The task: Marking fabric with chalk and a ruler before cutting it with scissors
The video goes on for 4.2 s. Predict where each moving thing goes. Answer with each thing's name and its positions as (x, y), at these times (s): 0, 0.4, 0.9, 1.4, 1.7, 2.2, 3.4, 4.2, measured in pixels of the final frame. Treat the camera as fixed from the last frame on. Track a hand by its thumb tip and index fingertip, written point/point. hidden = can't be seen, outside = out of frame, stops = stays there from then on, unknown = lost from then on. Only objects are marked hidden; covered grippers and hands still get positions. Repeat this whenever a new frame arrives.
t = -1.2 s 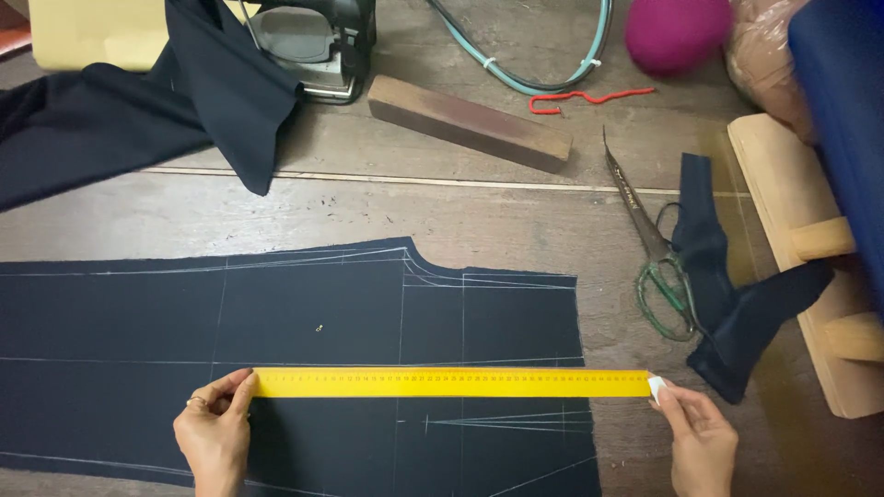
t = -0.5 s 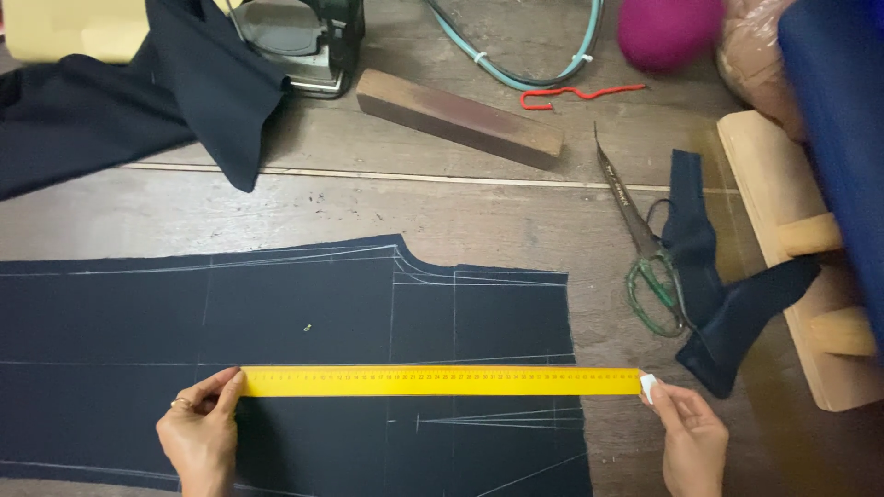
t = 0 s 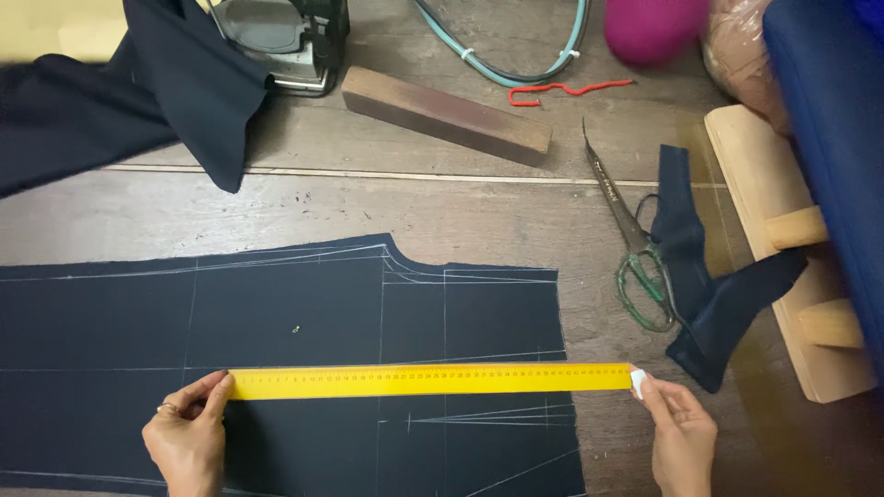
white tailor's chalk: (638, 382) (637, 382) (636, 383) (620, 336) (493, 286) (401, 243) hidden (554, 325)
chalk-marked navy trouser panel: (287, 358) (287, 358) (287, 358) (287, 358) (287, 358) (281, 356) (274, 402) (270, 388)
left hand: (226, 378)/(220, 375) (226, 378)/(221, 376) (226, 378)/(222, 376) (412, 433)/(394, 388) (471, 424)/(483, 387) (476, 441)/(496, 386) (473, 413)/(506, 378) (467, 408)/(506, 379)
right hand: (644, 382)/(643, 380) (644, 383)/(643, 379) (643, 382)/(643, 379) (626, 341)/(626, 333) (497, 289)/(493, 279) (404, 239)/(406, 242) (389, 340)/(387, 348) (558, 328)/(560, 330)

